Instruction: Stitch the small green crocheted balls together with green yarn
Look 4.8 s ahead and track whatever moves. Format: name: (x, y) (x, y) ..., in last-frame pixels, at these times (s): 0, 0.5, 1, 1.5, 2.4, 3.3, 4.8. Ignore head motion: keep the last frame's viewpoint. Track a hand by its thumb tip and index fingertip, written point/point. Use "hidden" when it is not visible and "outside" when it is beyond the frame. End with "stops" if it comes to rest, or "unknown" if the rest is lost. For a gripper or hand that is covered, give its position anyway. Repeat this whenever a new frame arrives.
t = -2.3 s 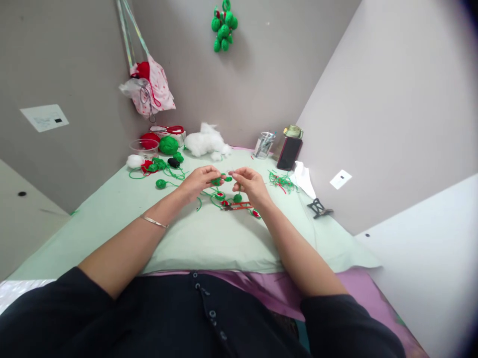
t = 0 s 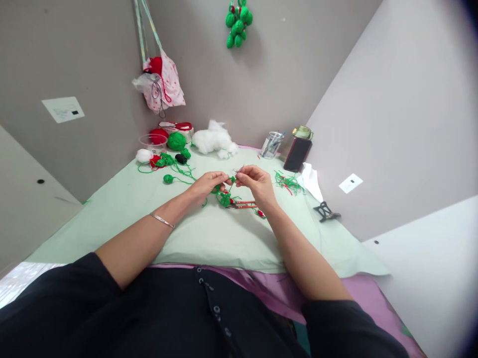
right hand: (238, 174)/(240, 175) (239, 173)/(240, 173) (233, 178)/(234, 179) (236, 175)/(238, 175) (235, 177)/(236, 178) (233, 178)/(234, 179) (233, 181)/(229, 180)

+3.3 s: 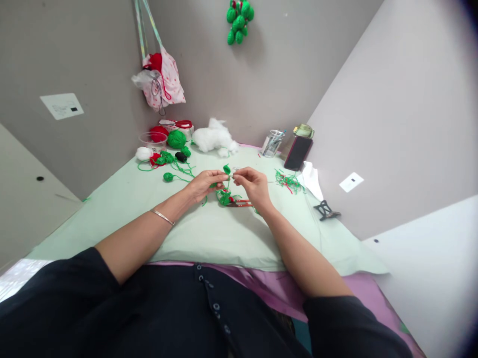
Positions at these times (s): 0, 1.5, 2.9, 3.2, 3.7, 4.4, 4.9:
green crocheted ball with yarn tail: (225, 200) (222, 196) (225, 199) (223, 193) (227, 182) (220, 171) (223, 171)
small green crocheted piece: (227, 170) (232, 185) hidden (229, 190) (226, 185) (221, 178) (230, 179)
sewing needle: (232, 176) hidden hidden hidden (241, 171) stops
left hand: (233, 178)/(226, 180) (234, 183)/(231, 186) (234, 192)/(230, 194) (236, 185)/(232, 188) (232, 181)/(232, 175) (226, 170)/(225, 165) (224, 174)/(224, 166)
right hand: (233, 176)/(234, 177) (233, 179)/(229, 178) (247, 163)/(248, 173) (248, 162)/(251, 171) (246, 167)/(250, 169) (243, 170)/(244, 170) (242, 169)/(243, 172)

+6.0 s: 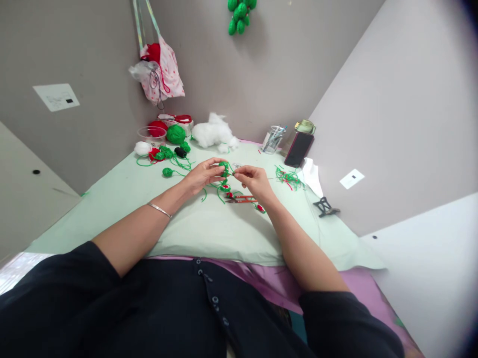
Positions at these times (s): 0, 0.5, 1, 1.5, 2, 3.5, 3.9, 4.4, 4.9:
green crocheted ball with yarn tail: (225, 169) (227, 170) (229, 169) (229, 169) (230, 171) (230, 173) (231, 175) (230, 177) (231, 182)
left hand: (227, 168)/(227, 163) (226, 167)/(230, 167) (226, 166)/(231, 163) (227, 170)/(227, 165) (229, 171)/(228, 166) (232, 174)/(229, 170) (233, 175)/(229, 172) (233, 175)/(232, 173) (235, 180)/(234, 180)

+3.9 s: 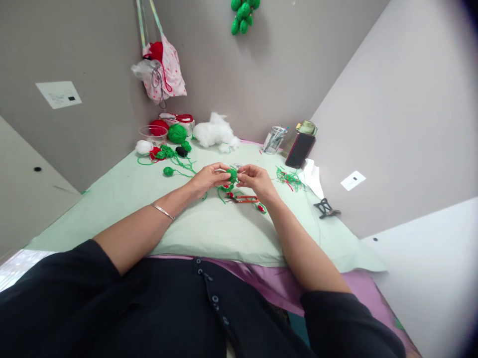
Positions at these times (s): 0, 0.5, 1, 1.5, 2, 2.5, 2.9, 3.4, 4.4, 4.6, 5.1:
green crocheted ball with yarn tail: (232, 175) (231, 177) (232, 182) (235, 187) (231, 183) (229, 180) (229, 180) (229, 181) (229, 178) stops
sewing needle: hidden (239, 172) (239, 167) (241, 167) (243, 167) (242, 168) (240, 169) (239, 170) (262, 153) (260, 155) (233, 176)
left hand: (234, 175)/(230, 171) (234, 175)/(233, 173) (236, 180)/(235, 180) (238, 186)/(237, 184) (234, 178)/(234, 180) (233, 176)/(231, 178) (233, 177)/(232, 178) (233, 180)/(232, 178) (232, 177)/(232, 176) (231, 177)/(232, 175) (230, 176)/(232, 172)
right hand: (236, 175)/(239, 173) (236, 175)/(236, 170) (241, 169)/(243, 171) (248, 161)/(255, 170) (247, 166)/(242, 162) (236, 178)/(234, 179) (236, 180)/(237, 180) (242, 175)/(241, 174) (262, 154)/(264, 148) (259, 155)/(258, 155) (235, 176)/(234, 179)

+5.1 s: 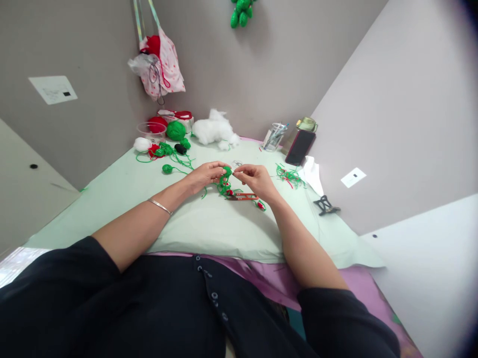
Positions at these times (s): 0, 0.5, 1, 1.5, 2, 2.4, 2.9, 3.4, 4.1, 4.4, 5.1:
green crocheted ball with yarn tail: (226, 172) (226, 172) (226, 172) (229, 172) (229, 169) (229, 169) (228, 167) (228, 170) (233, 180) (232, 180) (228, 186)
small green crocheted piece: (223, 182) (223, 181) (223, 181) hidden hidden hidden hidden hidden hidden hidden (222, 193)
left hand: (229, 173)/(231, 169) (229, 173)/(230, 168) (227, 175)/(230, 169) (229, 175)/(230, 169) (231, 172)/(232, 165) (231, 173)/(230, 165) (230, 173)/(229, 164) (232, 172)/(231, 168) (235, 179)/(233, 177) (235, 175)/(232, 176) (236, 181)/(232, 181)
right hand: (234, 173)/(233, 176) (235, 176)/(233, 179) (235, 178)/(233, 181) (233, 175)/(233, 177) (234, 171)/(236, 176) (235, 174)/(233, 174) (234, 172)/(234, 173) (232, 172)/(233, 168) (233, 170)/(236, 173) (235, 171)/(236, 172) (241, 162)/(250, 169)

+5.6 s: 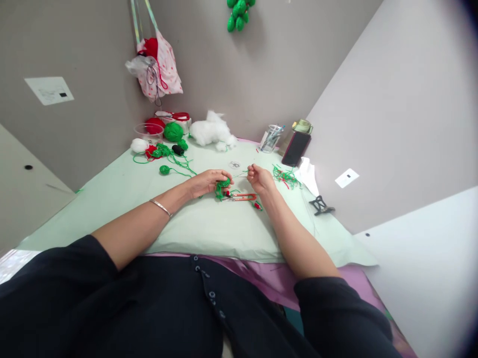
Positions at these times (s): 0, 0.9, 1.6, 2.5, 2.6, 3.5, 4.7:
green crocheted ball with yarn tail: (225, 183) (217, 171) (222, 175) (220, 171) (219, 168) (210, 172) (210, 183)
small green crocheted piece: (220, 192) (215, 179) hidden (216, 180) (216, 175) (206, 180) hidden
red thread snips: (242, 198) (239, 194) (233, 175) (241, 179) (242, 198) stops
left hand: (229, 180)/(231, 180) (222, 172)/(224, 162) (227, 179)/(231, 167) (223, 169)/(226, 163) (219, 164)/(224, 162) (218, 164)/(218, 162) (223, 171)/(221, 169)
right hand: (249, 163)/(254, 167) (242, 192)/(239, 196) (234, 174)/(235, 183) (239, 172)/(239, 184) (242, 174)/(241, 183) (233, 179)/(230, 179) (235, 183)/(236, 183)

